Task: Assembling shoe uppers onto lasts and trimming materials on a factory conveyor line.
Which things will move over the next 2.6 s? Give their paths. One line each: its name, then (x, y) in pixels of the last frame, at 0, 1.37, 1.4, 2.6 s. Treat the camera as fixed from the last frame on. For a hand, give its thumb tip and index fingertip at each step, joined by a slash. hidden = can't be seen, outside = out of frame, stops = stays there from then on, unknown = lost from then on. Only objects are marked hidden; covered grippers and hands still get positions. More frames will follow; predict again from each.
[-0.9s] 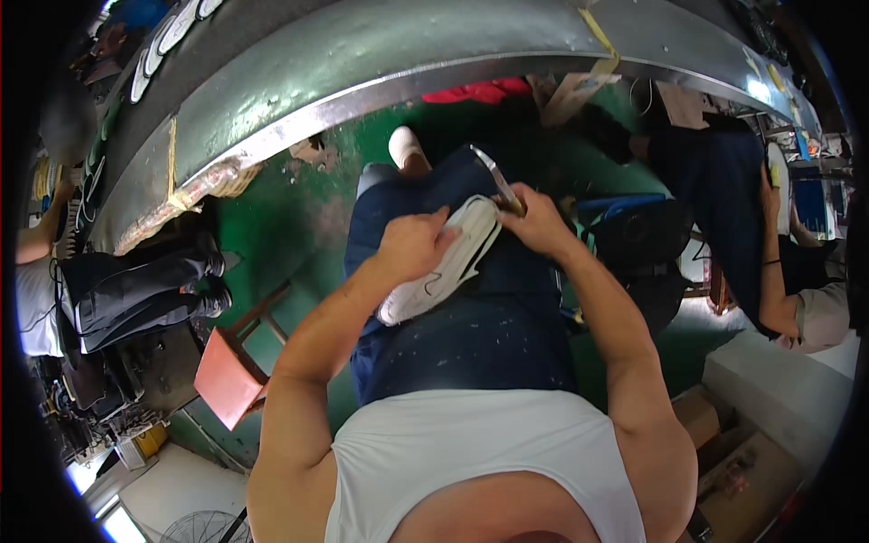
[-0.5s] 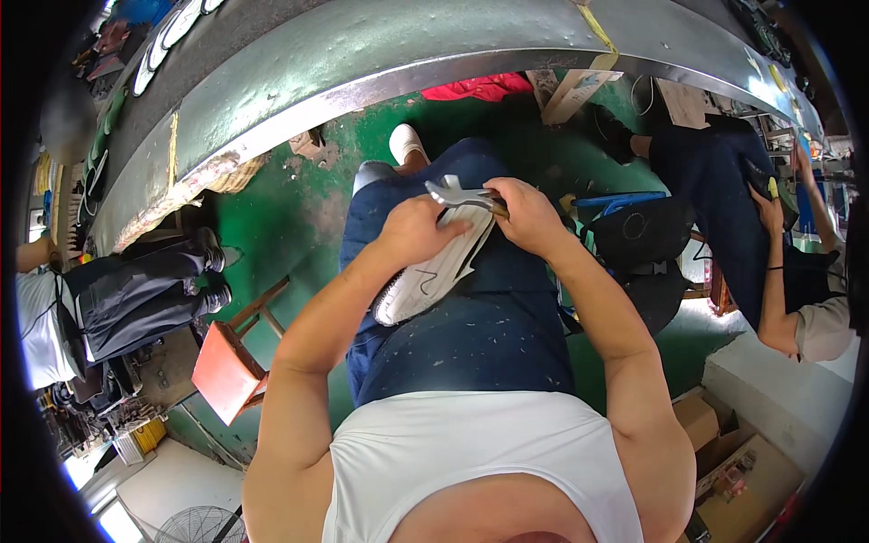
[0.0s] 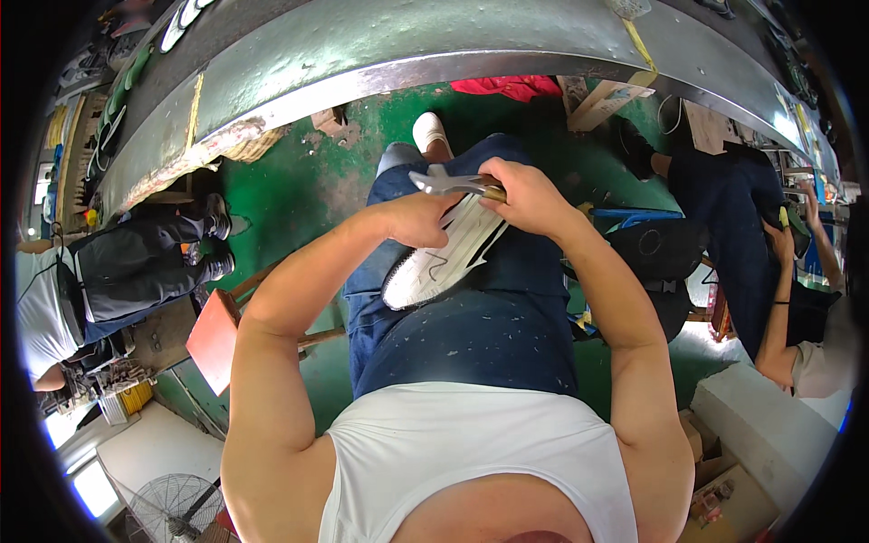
shoe on last with white insole: (445, 254) (409, 239) (410, 238) (404, 233)
metal lasting pliers: (459, 185) (454, 209) (454, 209) (440, 192)
left hand: (441, 239)/(467, 190) (398, 190)/(396, 154) (397, 190)/(397, 155) (389, 201)/(380, 160)
right hand: (486, 195)/(487, 173) (461, 250)/(465, 243) (459, 247)/(464, 238) (437, 234)/(458, 217)

